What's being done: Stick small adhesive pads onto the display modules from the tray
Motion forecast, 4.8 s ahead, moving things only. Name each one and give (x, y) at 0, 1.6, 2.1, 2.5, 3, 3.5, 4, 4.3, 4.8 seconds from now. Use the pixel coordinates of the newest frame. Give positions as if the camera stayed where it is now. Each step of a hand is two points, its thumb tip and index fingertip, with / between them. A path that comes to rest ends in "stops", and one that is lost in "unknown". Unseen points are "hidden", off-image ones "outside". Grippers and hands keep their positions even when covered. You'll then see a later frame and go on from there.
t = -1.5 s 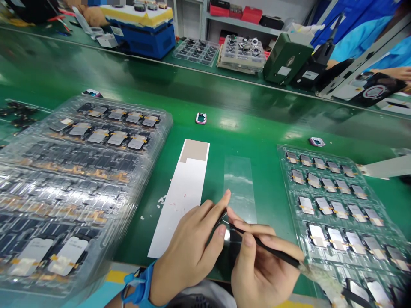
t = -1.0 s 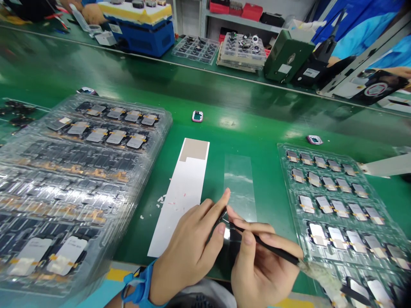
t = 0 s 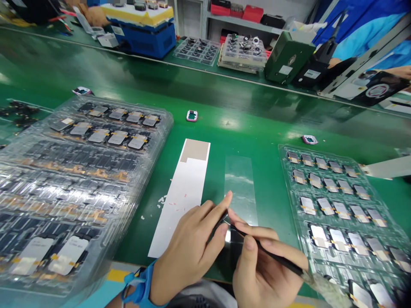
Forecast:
black tweezers with a wad on the end: (275, 256) hidden hidden hidden (251, 226) (251, 232) (263, 220) (273, 221) (305, 231)
display module with orange tab: (222, 222) (9, 236) (3, 245) stops
display module with orange tab: (80, 128) (80, 128) (82, 129) (70, 130) (210, 257) (219, 245) (202, 229) (203, 222) (222, 227)
left hand: (223, 223)/(234, 192) outside/(16, 206) (89, 125)/(81, 124) (77, 131)/(77, 131) (188, 256)/(184, 281) (202, 246)/(218, 262) (198, 232)/(203, 217) (195, 228)/(203, 225) (225, 234)/(218, 226)

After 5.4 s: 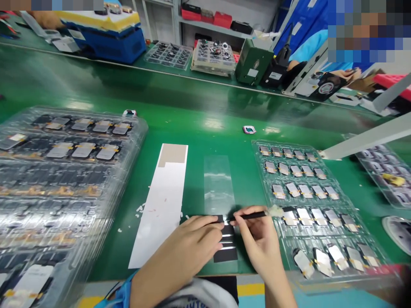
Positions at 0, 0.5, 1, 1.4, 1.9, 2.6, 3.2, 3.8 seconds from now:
black tweezers with a wad on the end: (255, 216) (254, 215) (263, 238) (251, 252) (243, 240) (242, 237) (242, 239) (240, 241)
display module with orange tab: (215, 220) (214, 218) (212, 233) (200, 228) (197, 223) stops
left hand: (220, 242)/(226, 236) (217, 238)/(225, 238) (211, 233)/(212, 238) (204, 224)/(217, 206) (202, 226)/(211, 194) stops
right hand: (238, 217)/(243, 213) (237, 217)/(241, 214) (247, 232)/(258, 234) (232, 238)/(245, 247) (223, 231)/(236, 236) (223, 228)/(235, 232) (223, 229)/(235, 235) (219, 230)/(231, 236)

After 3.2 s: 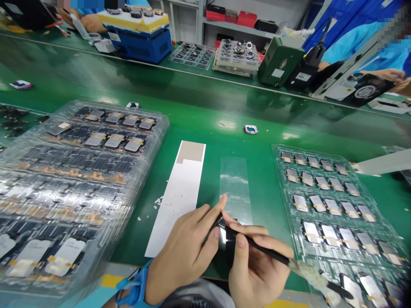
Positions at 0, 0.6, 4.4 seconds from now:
display module with orange tab: (60, 128) (60, 128) (146, 244)
left hand: (217, 226)/(229, 197) (217, 227)/(228, 196) (149, 233)/(160, 226)

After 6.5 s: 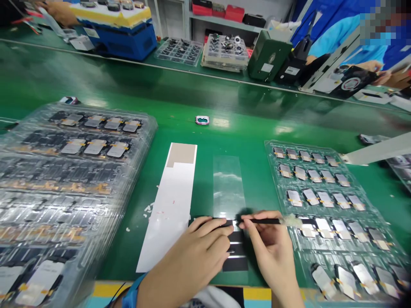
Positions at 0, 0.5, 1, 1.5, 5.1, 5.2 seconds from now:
black tweezers with a wad on the end: (266, 222) (264, 253) (254, 257) (250, 252) (279, 227) (279, 223)
display module with orange tab: (222, 223) (206, 235) (196, 235) (194, 232) hidden hidden
display module with orange tab: (74, 146) (74, 146) (74, 146) (74, 146) outside (208, 280)
left hand: (227, 248)/(234, 245) (209, 231)/(212, 235) (207, 231)/(218, 202) (206, 231)/(217, 201) (159, 304)/(152, 307) (208, 292)/(200, 291)
right hand: (249, 220)/(255, 217) (243, 242)/(258, 251) (230, 240)/(244, 252) (227, 236)/(239, 246) (255, 223)/(268, 221) (258, 222)/(267, 217)

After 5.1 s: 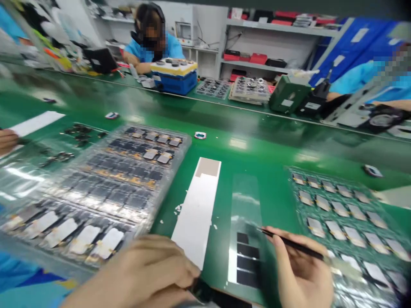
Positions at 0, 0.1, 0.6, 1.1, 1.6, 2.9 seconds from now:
black tweezers with a wad on the end: (297, 246) (297, 244) (284, 245) (282, 244) (298, 262) (279, 262)
display module with orange tab: (200, 287) (229, 273) (241, 237) (241, 237) (243, 249) (232, 235)
left hand: (197, 268)/(190, 273) (230, 280)/(222, 280) (252, 263)/(255, 261) (251, 263)/(256, 260) (240, 247)/(240, 250) (234, 239)/(244, 209)
right hand: (273, 237)/(286, 239) (276, 239)/(285, 237) (264, 242)/(269, 239) (265, 241)/(273, 240) (280, 252)/(289, 254) (256, 245)/(272, 253)

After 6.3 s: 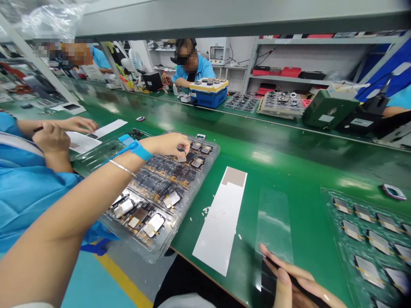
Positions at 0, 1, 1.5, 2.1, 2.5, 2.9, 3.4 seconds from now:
black tweezers with a wad on the end: (299, 287) (317, 277) (333, 284) outside (329, 301) (324, 296) (322, 294)
display module with orange tab: (182, 155) (276, 252) (277, 249) (270, 252) (266, 245) stops
left hand: (184, 156)/(185, 156) (285, 292)/(280, 286) (277, 282)/(279, 282) (267, 256)/(283, 247) (265, 252)/(278, 230) stops
right hand: (276, 268)/(300, 280) (293, 268)/(299, 267) (308, 271)/(319, 276) (308, 280)/(331, 296) (294, 271)/(315, 286) (292, 268)/(313, 280) (290, 267)/(311, 281)

